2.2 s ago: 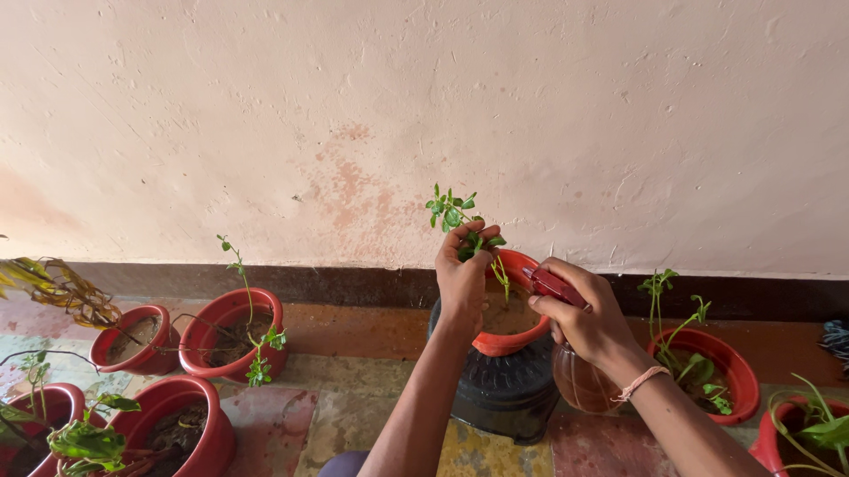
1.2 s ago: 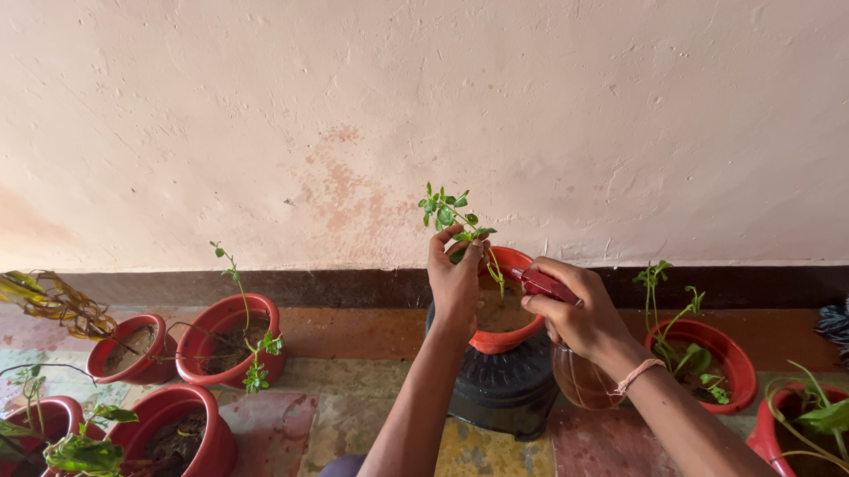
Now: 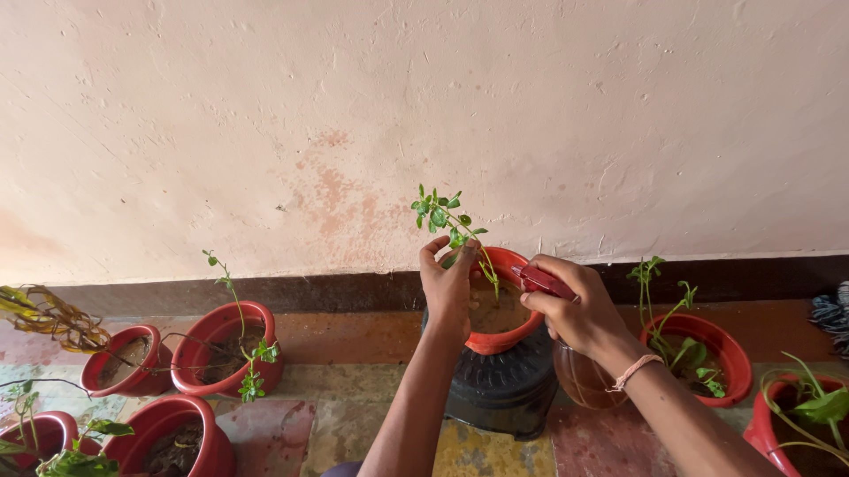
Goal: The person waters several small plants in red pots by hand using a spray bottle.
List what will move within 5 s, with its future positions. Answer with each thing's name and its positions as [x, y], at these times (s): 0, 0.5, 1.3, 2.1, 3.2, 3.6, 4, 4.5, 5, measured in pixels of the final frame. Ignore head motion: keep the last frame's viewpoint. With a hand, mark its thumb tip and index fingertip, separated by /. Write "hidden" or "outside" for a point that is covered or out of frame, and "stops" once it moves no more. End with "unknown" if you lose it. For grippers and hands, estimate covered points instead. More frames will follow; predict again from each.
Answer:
spray bottle with dark red trigger head: [576, 354] [577, 351] [580, 349] [581, 350] [586, 355] stops
left hand: [472, 241]/[449, 237] [477, 241]/[452, 242] [471, 246]/[477, 251] [475, 250]/[478, 253] [478, 259]/[482, 259] [480, 261]/[483, 261] [480, 260]/[485, 263] [487, 267]/[493, 278] [497, 284]/[490, 266]
right hand: [526, 297]/[525, 293] [527, 296]/[531, 291] [531, 292]/[534, 293] [532, 291]/[529, 287] [535, 296]/[531, 294] [535, 298]/[534, 293] [538, 302]/[538, 276] [534, 302]/[533, 297] [538, 296]/[537, 293]

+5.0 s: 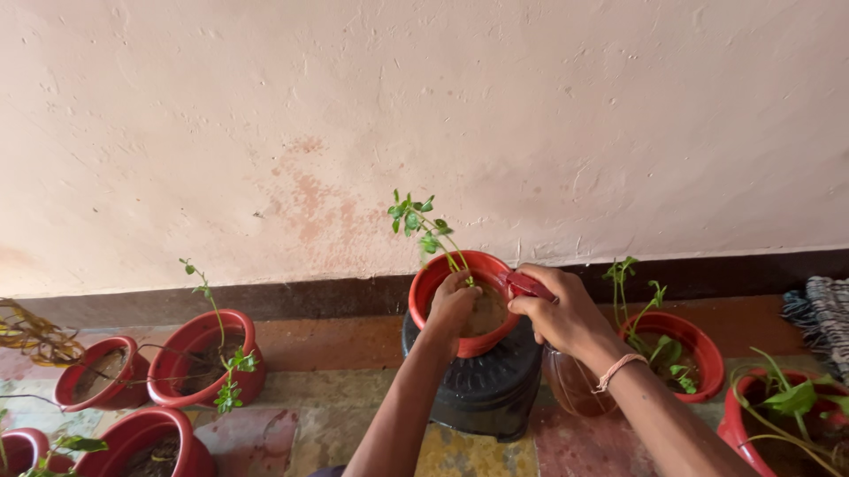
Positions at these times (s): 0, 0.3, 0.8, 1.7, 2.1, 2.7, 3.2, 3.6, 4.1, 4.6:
spray bottle with dark red trigger head: [566, 360] [571, 362] [564, 364] [564, 366] [565, 366] [559, 360] [560, 356] [556, 354] stops
left hand: [477, 289]/[470, 272] [473, 278]/[462, 259] [469, 268]/[450, 261] [478, 275]/[466, 264] [470, 266]/[469, 263] [466, 265]/[453, 249] [467, 257]/[455, 248] [464, 257]/[449, 248] [462, 254]/[445, 240] [460, 247]/[438, 227]
right hand: [513, 301]/[512, 298] [513, 305]/[510, 292] [511, 309]/[506, 301] [511, 313]/[509, 306] [512, 312]/[514, 314] [515, 302]/[517, 298] [517, 295]/[517, 272] [513, 297]/[514, 292] stops

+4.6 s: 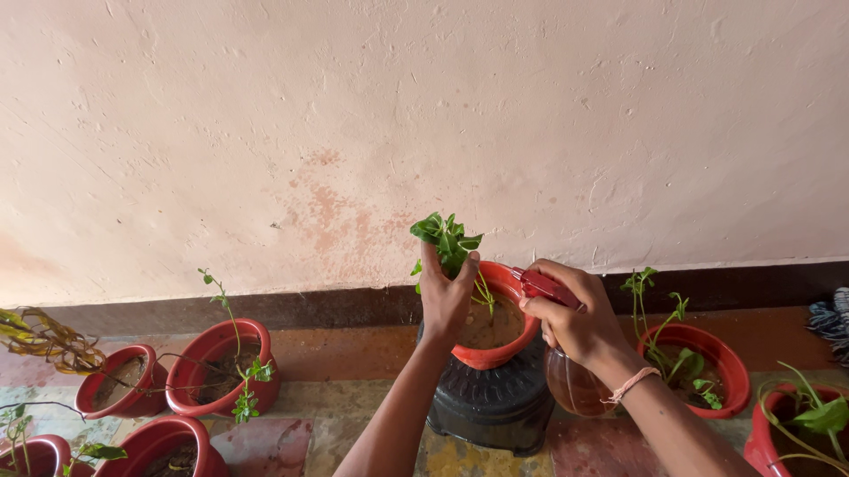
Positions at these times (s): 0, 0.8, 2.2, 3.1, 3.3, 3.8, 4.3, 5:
spray bottle with dark red trigger head: [568, 362] [566, 361] [547, 357] [564, 352] [568, 357] [574, 361] stops
left hand: [473, 253]/[451, 233] [449, 242]/[440, 228] [436, 250]/[411, 225] [514, 320]/[507, 326] [533, 349]/[520, 340] [492, 368]/[499, 351] [499, 326]/[475, 303] [502, 296]/[496, 296]
right hand: [526, 301]/[523, 298] [523, 302]/[522, 299] [503, 301]/[503, 295] [527, 291]/[529, 291] [528, 294]/[532, 295] [532, 298]/[536, 302] [532, 301]/[537, 301] [532, 306]/[533, 304]

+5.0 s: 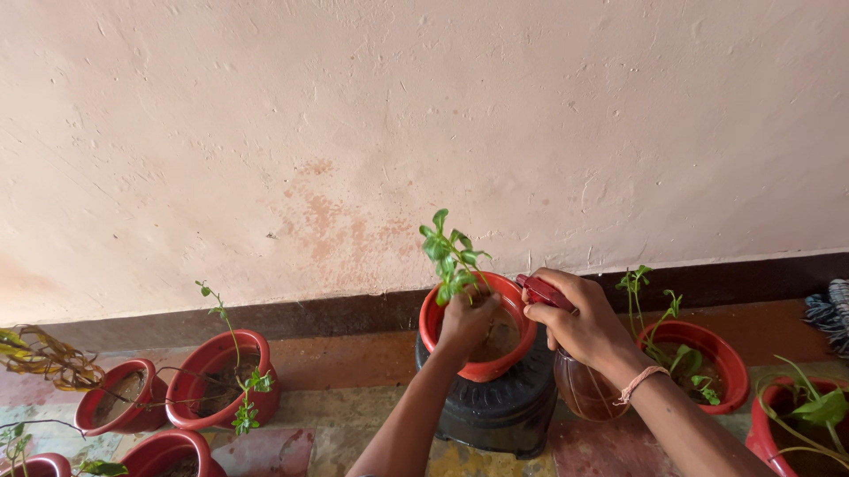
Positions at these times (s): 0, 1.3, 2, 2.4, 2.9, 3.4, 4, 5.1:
left hand: [498, 300]/[493, 300] [476, 281]/[472, 285] [474, 268]/[465, 268] [467, 262]/[463, 264] [463, 271]/[460, 257] [466, 270]/[465, 259] [463, 271]/[461, 262] [519, 296]/[484, 276]

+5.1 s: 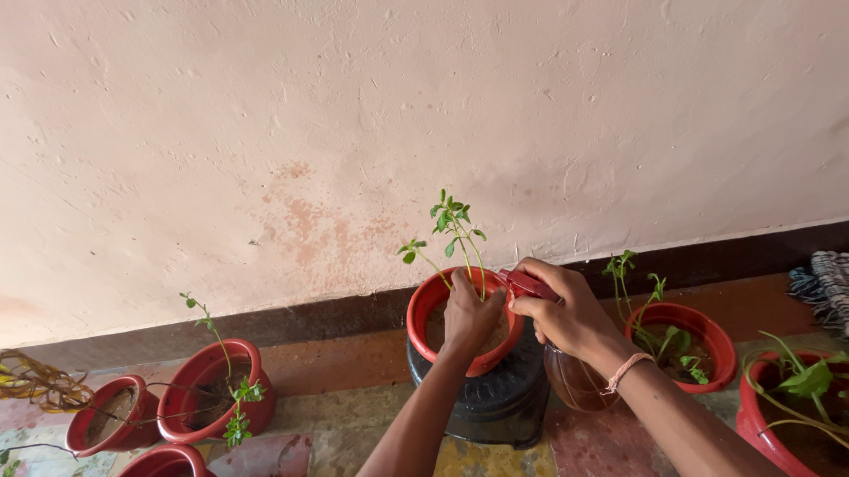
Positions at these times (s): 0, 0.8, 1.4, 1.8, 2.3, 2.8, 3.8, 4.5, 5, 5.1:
left hand: [504, 289]/[468, 272] [471, 275]/[462, 281] [468, 271]/[458, 264] [465, 263]/[454, 258] [464, 260]/[464, 264] [472, 253]/[464, 250] [455, 251]/[462, 261] [458, 247]/[455, 262] [438, 248]/[458, 266] [437, 245]/[457, 266]

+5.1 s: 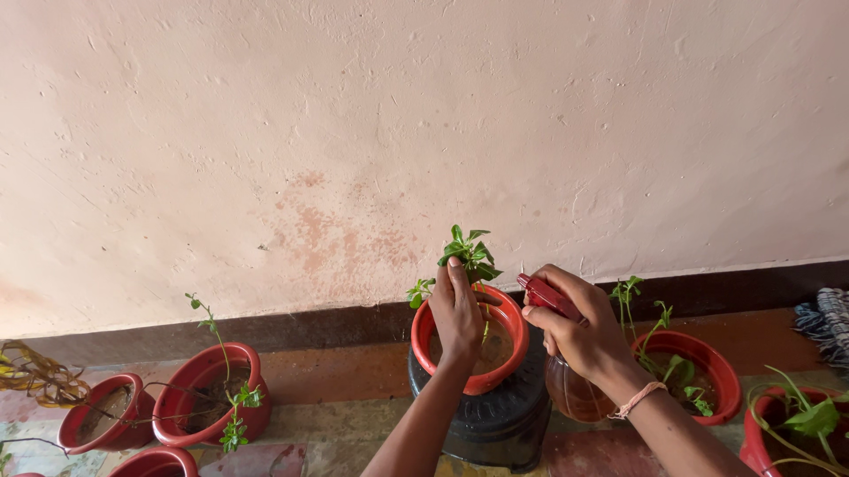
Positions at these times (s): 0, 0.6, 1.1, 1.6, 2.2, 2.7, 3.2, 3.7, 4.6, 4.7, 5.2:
spray bottle with dark red trigger head: [569, 367] [572, 369] [576, 373] [581, 372] [581, 376] [576, 376] [574, 377] [572, 376] [580, 381] stops
left hand: [452, 258]/[470, 280] [465, 263]/[475, 277] [487, 271]/[478, 267] [486, 278]/[467, 273] [476, 279]/[465, 269] [479, 279]/[465, 273] [478, 282]/[445, 252] [501, 319]/[494, 321] [512, 338]/[504, 340] [524, 341]/[511, 350] [520, 373]/[515, 353]

